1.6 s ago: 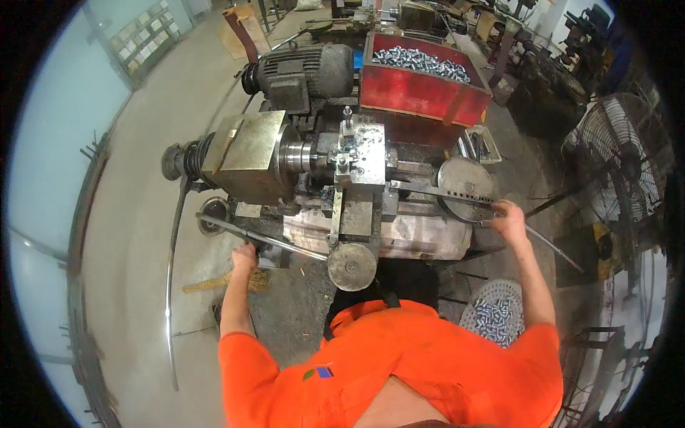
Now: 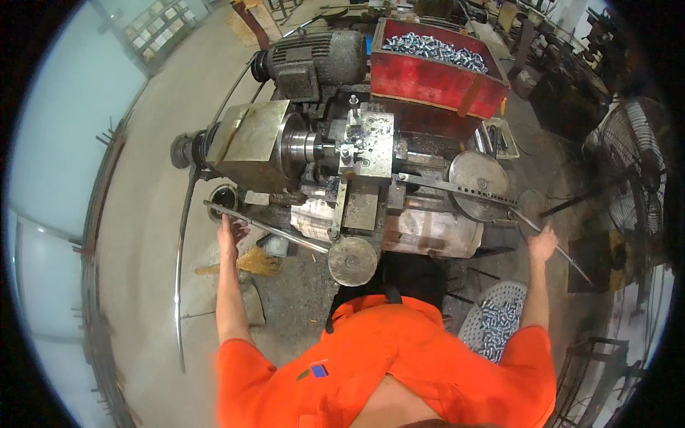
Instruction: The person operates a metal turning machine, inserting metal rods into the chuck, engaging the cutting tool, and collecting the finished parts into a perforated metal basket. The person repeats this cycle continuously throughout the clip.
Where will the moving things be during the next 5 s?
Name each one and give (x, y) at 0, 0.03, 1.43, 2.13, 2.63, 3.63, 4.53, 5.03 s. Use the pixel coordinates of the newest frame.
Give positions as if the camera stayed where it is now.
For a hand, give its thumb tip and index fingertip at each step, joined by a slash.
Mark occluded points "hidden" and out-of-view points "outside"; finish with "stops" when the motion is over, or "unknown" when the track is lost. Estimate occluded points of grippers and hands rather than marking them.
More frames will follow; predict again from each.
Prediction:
long curved steel clamping lever: (179, 257) (179, 257) (178, 269) (205, 271) (204, 264) stops
steel feed lever with disc and perforated link: (541, 231) (540, 232) hidden hidden (548, 247) stops
small shiny metal rod: (327, 147) (327, 147) (356, 116) (349, 130) hidden hidden hidden hidden
small shiny metal rod: hidden hidden hidden hidden hidden (481, 301) (387, 231) (348, 219)
left hand: (241, 216)/(247, 224) (241, 223)/(243, 228) (179, 303)/(177, 307) (228, 322)/(220, 325) (291, 223)/(284, 212) (285, 212)/(281, 211) (380, 223)/(383, 240) (351, 216)/(348, 224)
right hand: (534, 240)/(550, 225) (527, 239)/(544, 222) (334, 141)/(336, 136) (343, 144)/(348, 136) (419, 95)/(410, 62) (478, 304)/(481, 304) (403, 262)/(389, 245) (368, 246)/(355, 231)

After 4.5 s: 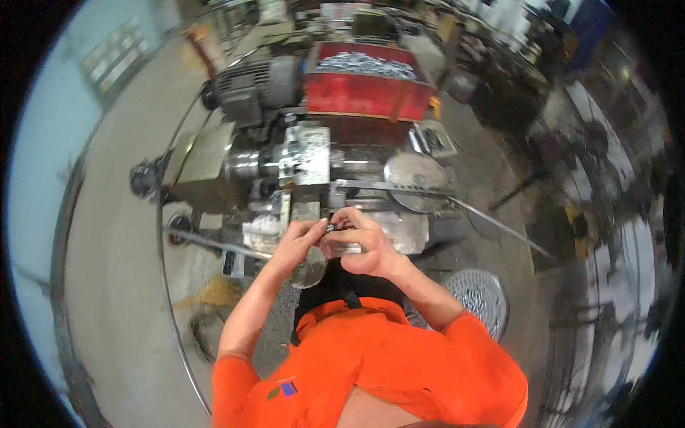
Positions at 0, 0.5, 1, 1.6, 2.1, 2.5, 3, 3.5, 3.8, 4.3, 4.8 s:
long curved steel clamping lever: (167, 300) (167, 300) (167, 300) (144, 289) (146, 300) stops
steel feed lever with disc and perforated link: (492, 221) (492, 221) (492, 221) (491, 222) (490, 222) (488, 222) (478, 238) (439, 261) (460, 248) (493, 220) (493, 220)
small shiny metal rod: (329, 228) (292, 222) (269, 163) stops
left hand: (322, 222)/(328, 239) (295, 220)/(294, 229) (157, 305)/(149, 295) (147, 334)/(143, 332) (165, 284)/(162, 284) (224, 267)/(219, 263) (189, 234)/(194, 241) (194, 232)/(195, 234) (194, 239)/(197, 246) (216, 259)/(209, 259) (236, 273)/(227, 271)
right hand: (349, 255)/(332, 241) (314, 245)/(300, 233) (272, 167)/(276, 164) (277, 164)/(281, 159) (293, 175)/(282, 166) (441, 206)/(436, 191) (489, 262)/(495, 256) (435, 299)/(434, 290) (470, 278)/(476, 273) (454, 250)/(468, 227) (427, 250)/(426, 238)

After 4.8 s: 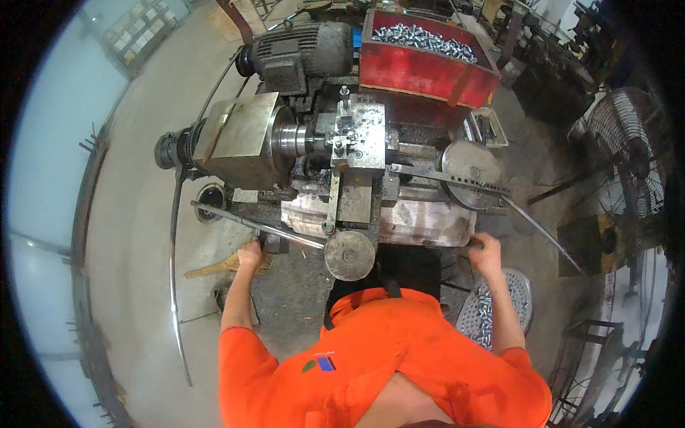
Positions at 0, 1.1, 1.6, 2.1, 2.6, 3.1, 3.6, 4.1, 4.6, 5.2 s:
long curved steel clamping lever: (172, 273) (193, 258) (176, 232) (174, 245) (193, 282) (193, 282) (193, 282) (196, 280) (164, 250) (170, 277)
small shiny metal rod: (318, 140) (340, 126) hidden hidden hidden hidden hidden hidden hidden hidden
small shiny metal rod: hidden hidden hidden (471, 293) (451, 243) (348, 224) (327, 149) (316, 136) (324, 135) (317, 140)
left hand: (268, 247)/(258, 244) (204, 289)/(201, 294) (185, 261)/(186, 261) (187, 257)/(187, 255) (256, 234)/(254, 224) (350, 220)/(344, 233) (226, 221)/(228, 215) (212, 311)/(203, 311) (157, 297)/(154, 294) (265, 248)/(259, 245)
right hand: (472, 247)/(472, 234) (352, 124)/(359, 117) (521, 202)/(524, 186) (469, 301)/(471, 297) (461, 260)/(453, 248) (365, 255)/(353, 238) (341, 169)/(331, 159) (321, 147)/(320, 143) (329, 149)/(324, 147) (481, 195)/(475, 176)

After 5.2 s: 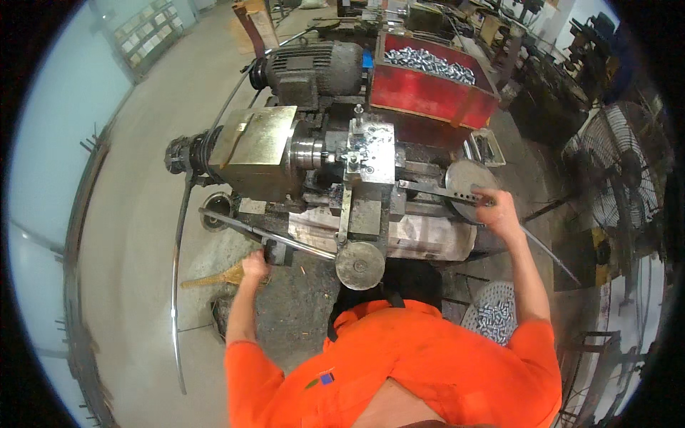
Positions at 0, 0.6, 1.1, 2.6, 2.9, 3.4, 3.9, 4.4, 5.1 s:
long curved steel clamping lever: (174, 278) (174, 278) (174, 278) (174, 278) (174, 278) (182, 275) (199, 277) (207, 271) (207, 271)
steel feed lever with disc and perforated link: (542, 245) (523, 251) (480, 274) (537, 240) stops
small shiny metal rod: (330, 156) (330, 156) (330, 156) (330, 156) (330, 156) (315, 153) (346, 151) hidden hidden
left hand: (269, 260)/(263, 257) (225, 223)/(227, 229) (234, 214)/(238, 219) (271, 261)/(259, 256) (254, 269)/(249, 261) (174, 299)/(186, 313) (208, 305)/(203, 317) (299, 229)/(293, 217) (300, 226)/(296, 224)
right hand: (482, 209)/(476, 192) (527, 270)/(535, 264) (471, 312)/(473, 305) (484, 247)/(485, 235) (402, 179)/(396, 161) (326, 165)/(328, 157) (360, 146)/(364, 139) (493, 183)/(492, 162) (479, 309)/(481, 307)

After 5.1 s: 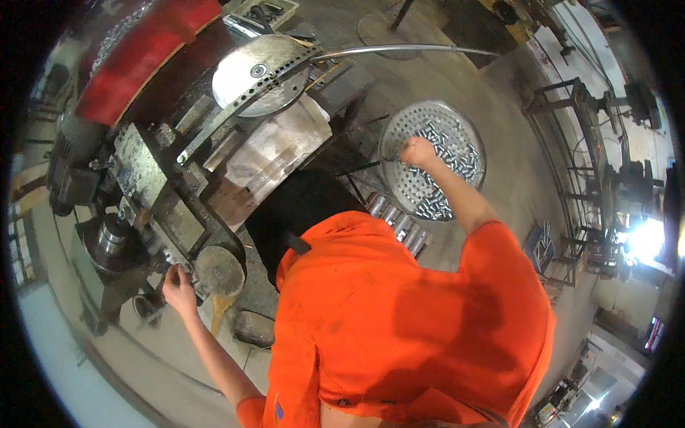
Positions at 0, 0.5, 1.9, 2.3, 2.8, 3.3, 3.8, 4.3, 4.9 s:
long curved steel clamping lever: (171, 366) (171, 366) (171, 366) (199, 375) (172, 371) (179, 366) (161, 381) (178, 390) (178, 390)
steel feed lever with disc and perforated link: (396, 48) (396, 48) (396, 48) hidden hidden hidden hidden (385, 60) (379, 101)
metal tool-holder carriage block: (138, 166) (138, 166) (138, 166) (138, 166) (138, 166) (138, 166) (138, 166) (155, 154) (144, 171)
small shiny metal rod: (402, 155) (394, 152) (141, 211) (131, 196) (133, 187) (131, 192) (128, 196) (130, 206) (130, 206)
left hand: (179, 267)/(179, 265) (188, 263)/(187, 263) (157, 296)/(146, 283) (224, 381)/(214, 382) (209, 396)/(209, 396) (224, 384)/(220, 383) (187, 389)/(185, 390) (203, 293)/(198, 291) (153, 307)/(164, 304)
right hand: (404, 154)/(406, 149) (396, 153)/(401, 149) (150, 227)/(145, 223) (136, 204)/(135, 202) (137, 201)/(135, 200) (136, 205)/(134, 203) (139, 207)/(132, 207) (294, 101)/(277, 87) (409, 132)/(413, 113)

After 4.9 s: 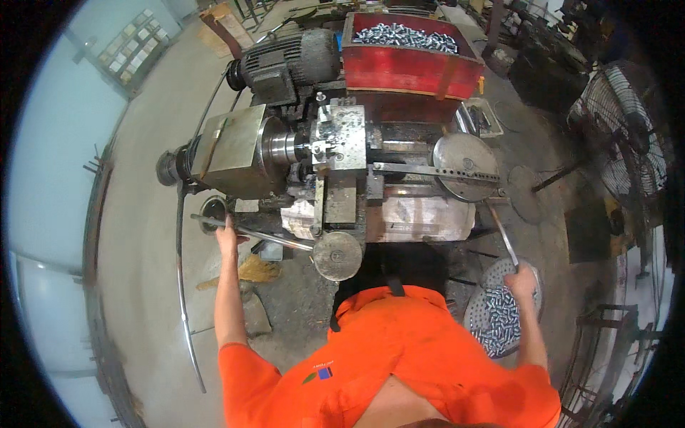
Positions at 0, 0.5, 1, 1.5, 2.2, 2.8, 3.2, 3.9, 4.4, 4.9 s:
long curved steel clamping lever: (180, 287) (180, 287) (180, 287) (180, 287) (180, 287) (173, 263) (193, 272) (195, 248) (184, 258) (197, 253)
steel feed lever with disc and perforated link: (506, 242) (484, 253) (535, 218) (540, 220) stops
small shiny metal rod: hidden hidden hidden hidden hidden hidden hidden hidden (500, 294) (509, 280)
left hand: (228, 215)/(235, 223) (230, 212)/(234, 218) (235, 210)/(242, 222) (274, 242)/(261, 244) (257, 256)/(251, 252) (180, 288)/(175, 292) (210, 300)/(204, 306) (206, 269)/(205, 265) (198, 268)/(199, 264) (205, 270)/(205, 270)
right hand: (506, 277)/(517, 267) (473, 291)/(476, 281) (542, 230)/(550, 220) (477, 270)/(482, 256) (380, 153)/(369, 138) (304, 149)/(308, 143) (300, 154)/(303, 146) (477, 149)/(476, 122) (492, 309)/(495, 299) (500, 286)/(504, 280)

